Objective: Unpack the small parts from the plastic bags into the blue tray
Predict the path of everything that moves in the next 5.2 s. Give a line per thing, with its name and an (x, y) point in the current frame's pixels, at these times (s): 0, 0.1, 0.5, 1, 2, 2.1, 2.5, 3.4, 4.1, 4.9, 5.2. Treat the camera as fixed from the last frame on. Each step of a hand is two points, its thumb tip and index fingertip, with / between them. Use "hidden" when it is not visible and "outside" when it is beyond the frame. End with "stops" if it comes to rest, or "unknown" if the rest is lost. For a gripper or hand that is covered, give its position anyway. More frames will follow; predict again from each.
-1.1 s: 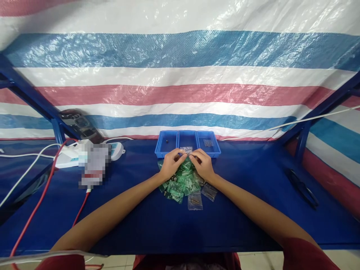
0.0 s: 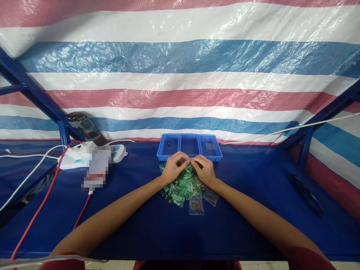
small clear bag of parts: (190, 159) (191, 160) (191, 159) (191, 160) (189, 160) (189, 159) (189, 159) hidden (209, 153) stops
green plastic bag of parts: (177, 197) (177, 197) (177, 197) (177, 197) (177, 197) (177, 197) (177, 197) (177, 197) (181, 183) (191, 158) (192, 159)
left hand: (190, 161)/(189, 161) (190, 161)/(189, 161) (190, 161)/(190, 162) (189, 161)/(190, 159) (189, 161)/(189, 157) (189, 161)/(189, 157) (188, 160)/(188, 155) (184, 157)/(185, 152) (182, 156)/(185, 154) (188, 162)/(189, 159) (191, 163)/(190, 160)
right hand: (193, 161)/(190, 162) (193, 162)/(190, 163) (195, 161)/(192, 161) (194, 161)/(192, 161) (197, 161)/(191, 158) (198, 161)/(191, 158) (193, 161)/(191, 160) (193, 168)/(194, 171) (185, 180)/(189, 181) (193, 160)/(194, 164) (196, 160)/(195, 162)

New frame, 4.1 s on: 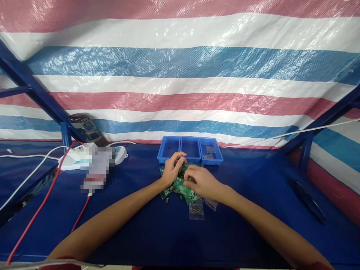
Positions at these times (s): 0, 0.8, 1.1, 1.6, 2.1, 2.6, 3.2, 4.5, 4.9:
green plastic bag of parts: (181, 186) (191, 160) stops
left hand: (183, 158)/(186, 157) (189, 164)/(189, 161) (192, 166)/(191, 163) (191, 164)/(190, 162) (191, 164)/(191, 162) (191, 165)/(191, 162) (190, 165)/(188, 166) (189, 163)/(186, 169) (186, 160)/(183, 172)
right hand: (186, 183)/(189, 183) (194, 163)/(195, 166) (197, 162)/(196, 165) (195, 164)/(196, 167) (195, 165)/(196, 167) (195, 165)/(196, 169) (193, 166)/(198, 174) stops

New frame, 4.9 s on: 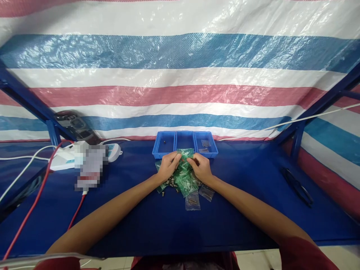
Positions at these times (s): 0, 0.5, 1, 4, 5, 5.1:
left hand: (181, 155)/(178, 167) (182, 156)/(183, 159) (183, 156)/(183, 160) (182, 156)/(181, 163) (185, 159)/(184, 158) (185, 158)/(184, 158)
right hand: (189, 159)/(194, 165) (191, 158)/(189, 160) (190, 159)/(189, 156) unknown

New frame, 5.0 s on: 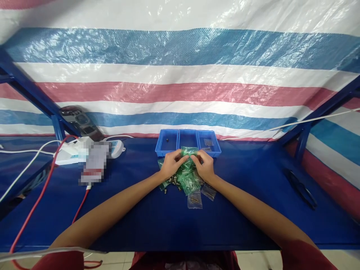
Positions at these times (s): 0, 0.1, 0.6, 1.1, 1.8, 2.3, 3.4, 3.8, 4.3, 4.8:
green plastic bag of parts: (189, 153) (189, 153) (189, 153) (188, 153) (188, 151) (188, 151) (189, 152) (190, 152) (191, 144) (189, 146)
left hand: (188, 156)/(187, 156) (188, 156)/(187, 156) (188, 157)/(187, 156) (188, 157)/(187, 151) (186, 155)/(186, 146) (186, 155)/(187, 144) (186, 154)/(186, 143) (185, 154)/(180, 141) (183, 153)/(180, 151) (177, 149)/(179, 144)
right hand: (193, 156)/(194, 160) (193, 157)/(193, 160) (193, 157)/(195, 162) (192, 156)/(195, 163) (193, 156)/(193, 148) (194, 155)/(191, 155) (192, 156)/(191, 158) (194, 156)/(193, 159) (196, 145)/(195, 141) (194, 207)/(185, 177)

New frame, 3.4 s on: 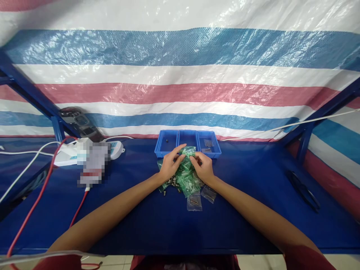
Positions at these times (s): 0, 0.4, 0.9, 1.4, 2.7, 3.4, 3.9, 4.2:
green plastic bag of parts: (188, 153) (189, 152) (190, 145) stops
left hand: (185, 155)/(185, 144) (184, 155)/(179, 141) (182, 153)/(179, 152) (175, 151)/(178, 145) (185, 191)/(189, 166) (185, 188)/(189, 166) (184, 189)/(188, 165) (183, 195)/(189, 167)
right hand: (192, 157)/(190, 158) (193, 157)/(192, 160) (195, 146)/(194, 142) (193, 209)/(184, 179) (189, 190)/(189, 165) (188, 190)/(187, 164) (188, 191)/(188, 163) (198, 187)/(200, 166)

